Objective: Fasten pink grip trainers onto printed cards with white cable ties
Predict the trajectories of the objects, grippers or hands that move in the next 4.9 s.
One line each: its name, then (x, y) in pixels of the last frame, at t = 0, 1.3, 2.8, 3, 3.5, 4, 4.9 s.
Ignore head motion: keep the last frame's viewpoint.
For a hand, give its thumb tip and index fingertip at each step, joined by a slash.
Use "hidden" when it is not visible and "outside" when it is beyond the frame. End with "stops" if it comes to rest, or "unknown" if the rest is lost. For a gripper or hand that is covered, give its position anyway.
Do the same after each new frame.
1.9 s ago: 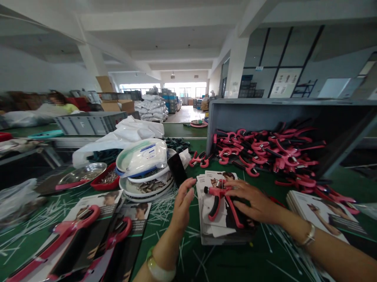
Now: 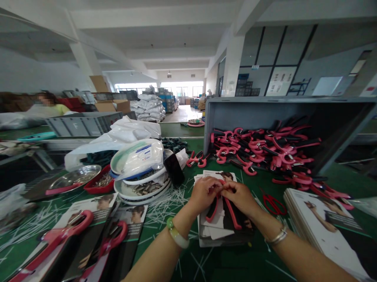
pink and black grip trainer: (222, 201) (218, 198) (212, 197) (212, 197) (211, 197) stops
printed backing card: (221, 213) (219, 212) (215, 206) stops
left hand: (221, 187)/(224, 188) (217, 195)/(213, 191) (200, 207)/(205, 206) (202, 207)/(206, 206) (202, 206)/(206, 203) (204, 206)/(208, 206) (210, 209)/(212, 206)
right hand: (221, 191)/(221, 192) (219, 202)/(218, 207) (214, 207)/(213, 211) (214, 207)/(213, 209) (213, 203)/(210, 207) (210, 204)/(212, 212) (218, 201)/(216, 207)

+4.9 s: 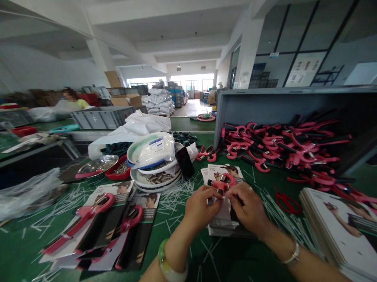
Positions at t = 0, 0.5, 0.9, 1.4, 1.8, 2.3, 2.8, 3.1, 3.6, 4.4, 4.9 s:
pink and black grip trainer: (224, 187) (229, 185) (231, 185) (232, 185) (236, 190) (237, 191) (232, 193) (231, 191) stops
printed backing card: (227, 199) (230, 195) (232, 196) (232, 196) (238, 200) (241, 201) (236, 200) (236, 199) stops
white cable tie: (223, 197) (221, 195) (227, 196) (229, 196) (223, 194) (228, 194) (222, 194) hidden hidden (229, 186) (230, 187)
red scissors: (287, 202) (287, 202) (287, 202) (287, 202) (287, 202) (287, 202) (285, 201) (283, 202) (287, 195) (257, 201) (249, 195)
left hand: (221, 201)/(224, 198) (216, 197)/(212, 199) (229, 198)/(230, 196) (222, 197)/(225, 193) (219, 196)/(218, 192) (227, 198)/(222, 195) (223, 200)/(218, 198) (225, 196)/(223, 191) (230, 193)/(229, 197) (228, 189)/(227, 196) (231, 191)/(230, 196)
right hand: (230, 194)/(229, 199) (229, 197)/(227, 200) (234, 197)/(232, 201) (240, 199)/(238, 202) (236, 206)/(231, 208) (235, 207)/(236, 214) (285, 196)/(280, 192) (286, 201)/(282, 200) (281, 193)/(277, 191) (264, 204)/(250, 188) (251, 194)/(239, 182)

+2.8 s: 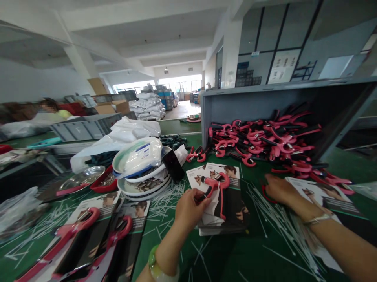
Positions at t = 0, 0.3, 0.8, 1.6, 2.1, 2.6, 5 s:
white cable tie: (207, 193) hidden hidden (213, 185) (213, 185) hidden hidden
red scissors: (267, 192) (266, 192) (268, 186) (238, 195) (230, 191) (238, 196) (273, 188)
left hand: (207, 199)/(203, 197) (208, 195)/(207, 190) (214, 191)/(213, 195) stops
right hand: (267, 187)/(262, 183) (269, 192)/(266, 191) (263, 185)/(260, 184) (246, 197)/(233, 184) (234, 190)/(223, 180) (236, 200)/(232, 193) (259, 204)/(258, 205)

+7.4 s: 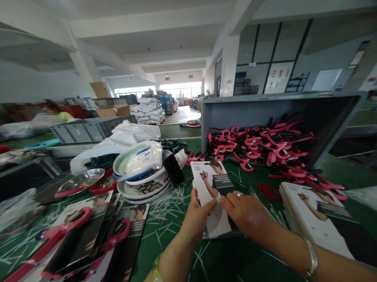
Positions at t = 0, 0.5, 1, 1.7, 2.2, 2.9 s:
printed backing card: (215, 196) (228, 203) (210, 198) (188, 193) (207, 187) (200, 190)
white cable tie: (219, 194) (207, 189) (195, 183) (193, 185) hidden hidden
right hand: (229, 205)/(223, 204) (219, 202)/(220, 203) (209, 187)/(206, 193) (203, 190)/(197, 193) (221, 171)/(216, 168) (214, 189)/(213, 191)

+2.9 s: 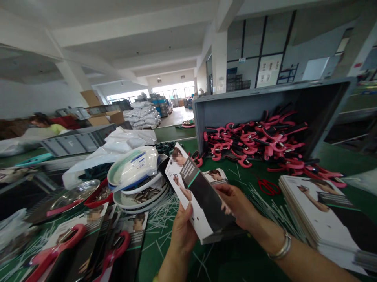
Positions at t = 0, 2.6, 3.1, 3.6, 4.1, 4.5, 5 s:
printed backing card: (199, 193) (216, 196) (213, 197) (212, 197) (212, 197) (214, 202) (215, 205)
white cable tie: hidden hidden (217, 194) (211, 204) (215, 207) (212, 203) (216, 205)
white cable tie: hidden hidden hidden hidden (258, 190) (262, 185) (236, 186)
left hand: (192, 202)/(186, 186) (202, 202)/(197, 188) (204, 202)/(198, 190) (202, 198)/(197, 188) (202, 200)/(197, 187) (204, 210)/(197, 190) (205, 219)/(194, 194)
right hand: (211, 191)/(210, 194) (232, 174)/(218, 176) (216, 193)/(216, 196) (254, 201)/(256, 200) (268, 198)/(269, 206) (270, 196)/(273, 202) (236, 193)/(240, 198)

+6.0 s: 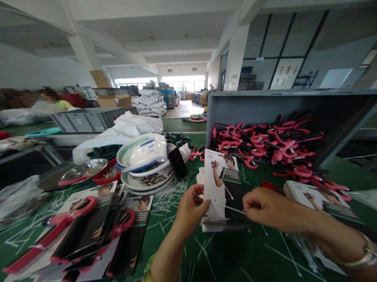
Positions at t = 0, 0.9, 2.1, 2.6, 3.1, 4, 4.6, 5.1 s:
printed backing card: (223, 186) (216, 182) (215, 179) (222, 168) (224, 173) (212, 181) (219, 186) (226, 195)
white cable tie: (229, 193) (223, 187) (219, 163) hidden hidden hidden hidden hidden
white cable tie: (234, 209) (217, 199) (208, 192) (228, 174) (218, 178) (203, 186) (202, 191) (202, 190)
left hand: (212, 201)/(208, 189) (209, 192)/(203, 187) (208, 185)/(207, 186) (229, 175)/(229, 177) (233, 179)/(230, 181) (212, 185)/(210, 186) (202, 186)/(203, 189) (214, 204)/(209, 184)
right hand: (249, 215)/(255, 221) (223, 201)/(229, 206) (221, 197)/(219, 184) (237, 186)/(232, 178) (239, 186)/(232, 182) (229, 201)/(218, 190) (235, 204)/(230, 191) (238, 161)/(238, 158)

